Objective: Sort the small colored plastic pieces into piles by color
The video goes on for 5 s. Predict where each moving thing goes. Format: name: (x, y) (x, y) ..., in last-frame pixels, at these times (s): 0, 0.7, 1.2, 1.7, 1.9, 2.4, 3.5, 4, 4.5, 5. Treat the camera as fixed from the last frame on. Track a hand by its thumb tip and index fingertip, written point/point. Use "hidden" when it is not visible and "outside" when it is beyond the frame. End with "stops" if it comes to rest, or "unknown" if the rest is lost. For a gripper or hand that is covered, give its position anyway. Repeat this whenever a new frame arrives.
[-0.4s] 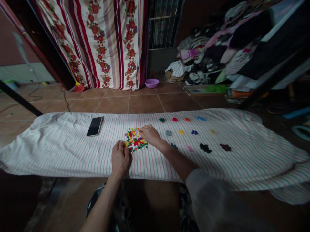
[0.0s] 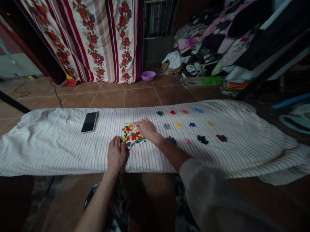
small pink plastic piece: (136, 126) (151, 131) (194, 144) (211, 150) (194, 141) (186, 135) (185, 138) hidden hidden hidden
left hand: (123, 143)/(121, 137) (123, 145)/(123, 140) (127, 156)/(119, 146) (132, 162)/(119, 150) (132, 163)/(121, 150) (132, 167)/(122, 151) (133, 165)/(122, 151) (133, 163)/(123, 150) stops
right hand: (139, 127)/(137, 128) (152, 133)/(148, 132) (198, 146)/(193, 142) (214, 157)/(208, 153) (197, 145)/(193, 143) (190, 136)/(184, 134) (191, 140)/(181, 136) (188, 135)/(181, 132) (158, 133)/(154, 131) (134, 126)/(132, 126)

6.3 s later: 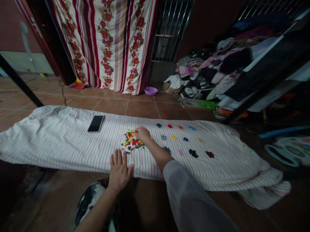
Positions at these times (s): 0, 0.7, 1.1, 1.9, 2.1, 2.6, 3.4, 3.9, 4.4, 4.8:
small pink plastic piece: (135, 132) (135, 132) (142, 134) (180, 147) (178, 148) (179, 149) (178, 149) hidden hidden hidden
right hand: (136, 133)/(135, 134) (136, 132)/(135, 133) (142, 134)/(141, 135) (184, 150)/(179, 148) (182, 151)/(176, 148) (183, 152)/(176, 149) (180, 153)/(175, 150) (179, 153)/(175, 151) (177, 148)/(175, 146) (159, 142)/(156, 141)

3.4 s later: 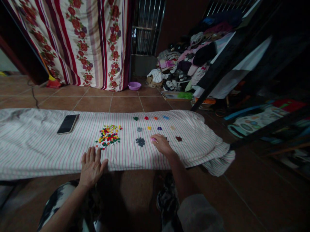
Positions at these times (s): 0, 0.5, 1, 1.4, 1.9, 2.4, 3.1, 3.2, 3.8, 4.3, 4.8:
small yellow plastic piece: hidden hidden hidden hidden hidden hidden (120, 126) (120, 126) (122, 125) (135, 121) (151, 124)
left hand: (106, 160)/(99, 149) (106, 160)/(99, 149) (106, 160)/(99, 149) (106, 159)/(100, 149) (101, 154)/(100, 148) stops
right hand: (153, 141)/(150, 139) (153, 141)/(150, 139) (150, 137)/(149, 135) (133, 134)/(131, 133) (122, 133)/(117, 132) (125, 127)/(118, 124) (121, 126)/(119, 127) (121, 126)/(119, 127) (122, 125)/(121, 125) (136, 122)/(133, 121) (154, 125)/(150, 124)

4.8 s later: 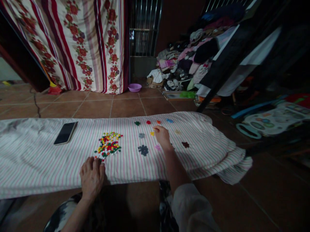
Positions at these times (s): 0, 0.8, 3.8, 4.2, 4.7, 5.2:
left hand: (101, 165)/(99, 160) (102, 164)/(99, 160) (94, 154)/(93, 148) (96, 152)/(94, 150) (91, 152)/(90, 149) (91, 152)/(92, 150)
right hand: (157, 130)/(153, 129) (158, 135)/(154, 133) (123, 136)/(117, 133) (121, 135)/(118, 134) stops

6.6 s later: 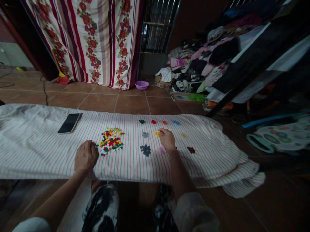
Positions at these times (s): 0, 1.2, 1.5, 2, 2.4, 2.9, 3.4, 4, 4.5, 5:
right hand: (160, 133)/(157, 131) (158, 136)/(153, 133) (156, 135)/(153, 134) (156, 135)/(153, 131) (156, 135)/(154, 133) (156, 135)/(154, 133) (156, 135)/(153, 133) (155, 131)/(153, 129) (129, 131)/(125, 130) (117, 133)/(112, 129)

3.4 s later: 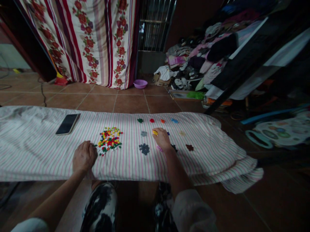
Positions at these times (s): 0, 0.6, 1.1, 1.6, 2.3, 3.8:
right hand: (154, 134)/(152, 131) (153, 129)/(151, 128) (128, 130)/(124, 129) (116, 133)/(110, 129) (108, 135)/(106, 135) (111, 134)/(108, 134)

